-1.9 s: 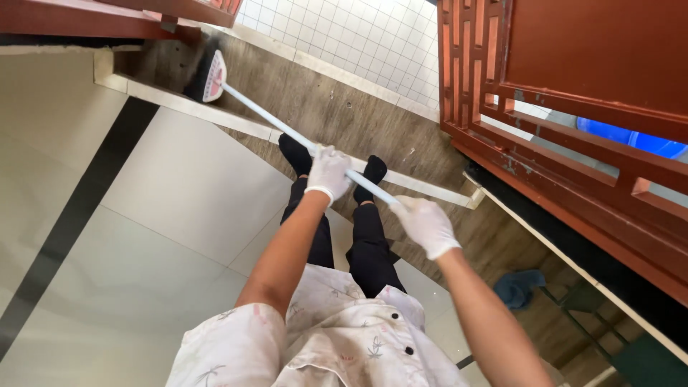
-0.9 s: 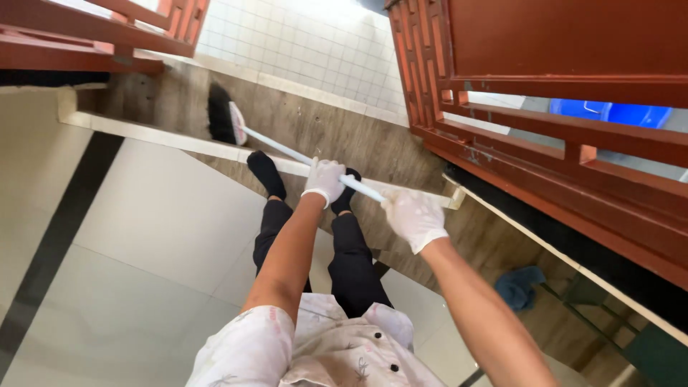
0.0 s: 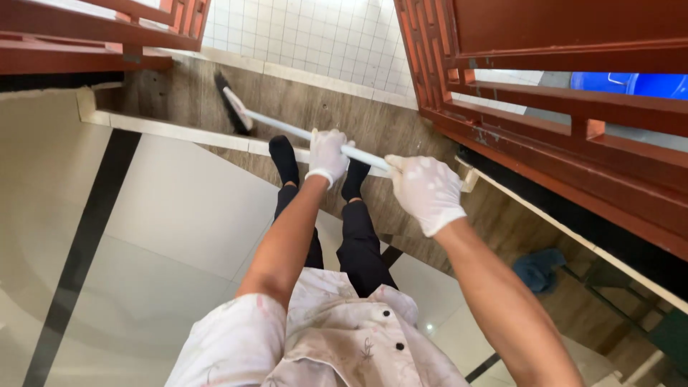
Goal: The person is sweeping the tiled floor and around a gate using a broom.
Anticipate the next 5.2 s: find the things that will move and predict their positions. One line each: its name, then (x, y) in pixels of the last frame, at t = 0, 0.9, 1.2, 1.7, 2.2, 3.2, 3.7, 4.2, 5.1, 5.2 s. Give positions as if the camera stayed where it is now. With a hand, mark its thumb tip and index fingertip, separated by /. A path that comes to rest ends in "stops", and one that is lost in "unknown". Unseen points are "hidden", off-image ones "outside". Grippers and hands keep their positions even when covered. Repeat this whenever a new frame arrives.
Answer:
broom with white handle and black bristles: (301, 133) (405, 180) (356, 152) (385, 164) (348, 156) (461, 190) (499, 214) (489, 222) (324, 123) (321, 125)
left hand: (356, 147)/(348, 155) (432, 215)/(420, 212) (386, 174)/(375, 178) (419, 197)/(401, 198) (373, 188)/(358, 191) (464, 225)/(450, 222) (497, 243)/(481, 237) (500, 265)/(478, 255) (369, 163)/(354, 164) (370, 166)/(352, 167)
right hand: (393, 173)/(395, 171) (415, 249)/(425, 250) (365, 213)/(391, 224) (471, 267)/(447, 286) (410, 250)/(397, 253) (529, 260)/(512, 270) (559, 273)/(540, 282) (627, 342)/(603, 363) (410, 201)/(405, 215) (402, 211)/(403, 218)

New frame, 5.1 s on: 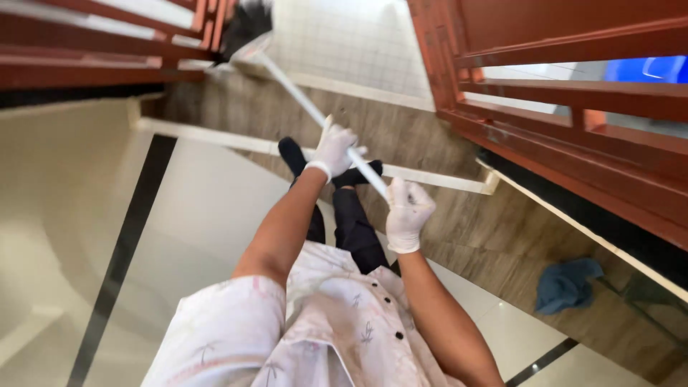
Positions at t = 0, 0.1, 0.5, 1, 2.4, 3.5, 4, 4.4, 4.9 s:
broom with white handle and black bristles: (316, 115) (311, 116) (261, 156) (194, 131) (353, 130) (297, 138) (259, 125) (336, 43) outside
red metal gate door: (151, 27) (151, 27) (151, 27) (151, 27) (151, 27) (151, 27) (151, 27) (151, 27) outside
left hand: (364, 154)/(350, 155) (362, 156)/(346, 158) (326, 189)/(332, 183) (250, 159)/(246, 147) (423, 159)/(411, 160) (361, 160)/(352, 165) (331, 147)/(338, 129) outside outside
right hand: (393, 186)/(389, 199) (379, 193)/(380, 198) (341, 211)/(337, 195) (260, 158)/(268, 153) (428, 198)/(435, 174) (422, 359)/(469, 290) (288, 188)/(312, 204) (377, 12)/(385, 49) outside

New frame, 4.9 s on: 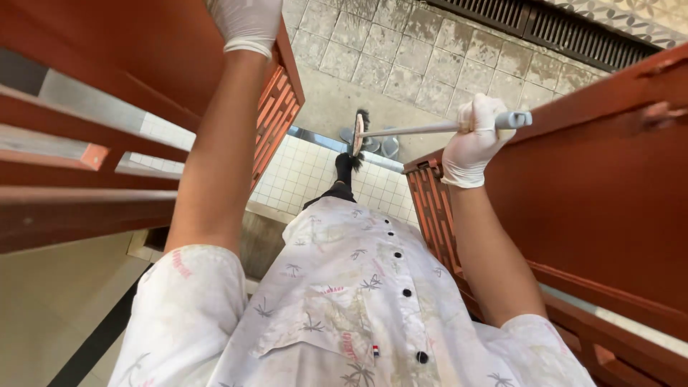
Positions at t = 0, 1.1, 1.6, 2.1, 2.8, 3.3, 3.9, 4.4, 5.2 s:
broom with white handle and black bristles: (419, 129) outside outside outside outside outside outside outside outside
red metal gate door: (161, 59) (206, 57) (259, 105) (279, 139) (306, 225) (129, 157) stops
left hand: outside/(267, 5) outside outside outside (380, 168)/(395, 180) (264, 110)/(269, 124) outside outside outside
right hand: (480, 97)/(477, 121) outside outside outside outside outside outside outside outside

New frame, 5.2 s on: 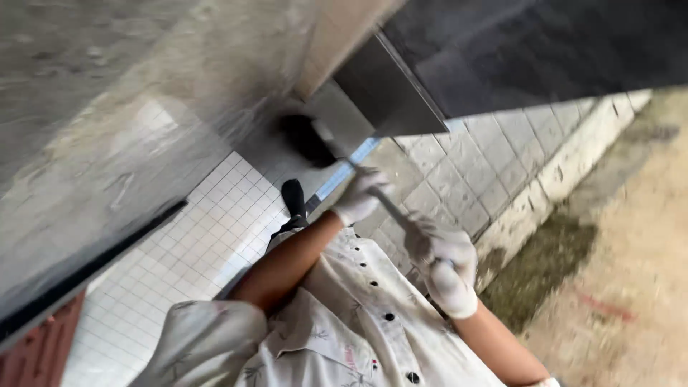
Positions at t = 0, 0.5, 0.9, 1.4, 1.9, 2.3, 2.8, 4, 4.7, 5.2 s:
broom with white handle and black bristles: (363, 178) (307, 176) (311, 197) (301, 194) (242, 300) (229, 353) (153, 376) outside outside outside
left hand: (394, 186)/(384, 192) (336, 158)/(342, 160) (333, 166)/(329, 166) (317, 129)/(315, 137) (258, 232)/(260, 234) (242, 288)/(235, 283) (158, 298)/(159, 293) outside outside outside
right hand: (434, 249)/(432, 264) (399, 181)/(410, 184) (359, 193)/(371, 195) (352, 213)/(362, 199) (260, 293)/(272, 276) outside/(247, 366) outside outside outside outside

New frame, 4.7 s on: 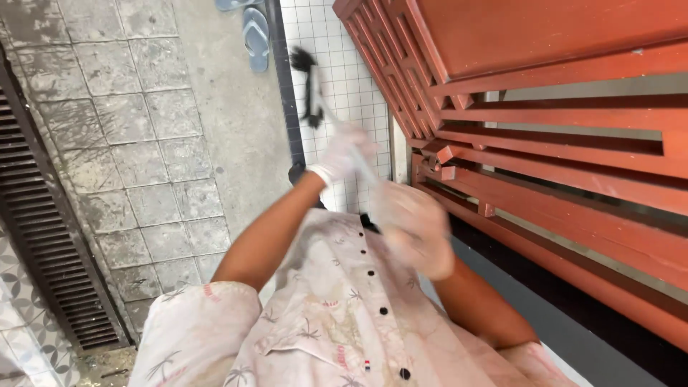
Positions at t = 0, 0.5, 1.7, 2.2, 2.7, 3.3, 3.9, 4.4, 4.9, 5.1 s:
broom with white handle and black bristles: (344, 140) (328, 145) (371, 76) (368, 84) (370, 94) (382, 87) (325, 30) outside outside outside
red metal gate door: (548, 48) (548, 48) outside outside outside outside outside stops
left hand: (378, 149)/(362, 154) (359, 156)/(362, 156) (406, 75)/(381, 90) (396, 83)/(379, 93) (399, 91)/(380, 104) (409, 88)/(388, 98) (352, 9)/(331, 32) outside outside outside
right hand: (389, 228)/(384, 219) (417, 193)/(409, 202) (678, 35)/outside outside outside outside outside outside outside outside

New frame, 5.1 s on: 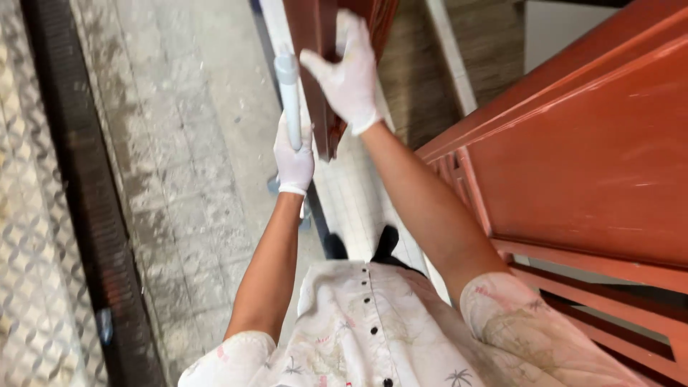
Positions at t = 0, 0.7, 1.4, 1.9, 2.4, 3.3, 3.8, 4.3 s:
broom with white handle and black bristles: (295, 145) (390, 108) (447, 96) (445, 97) (425, 207) (377, 237) (384, 223) (417, 202)
red metal gate door with latch: (335, 48) outside outside outside (446, 122) stops
left hand: (308, 124)/(293, 107) (414, 94)/(405, 71) (476, 86)/(467, 59) (474, 87)/(464, 64) (463, 207)/(442, 213) (413, 251)/(399, 252) (413, 241)/(412, 240) (451, 231)/(446, 231)
right hand: (303, 54)/(334, 11) (432, 80)/(456, 38) (489, 90)/(531, 60) (487, 93)/(532, 60) (558, 259)/(555, 182) (480, 268)/(476, 284) (451, 268)/(469, 271) (494, 181)/(485, 207)

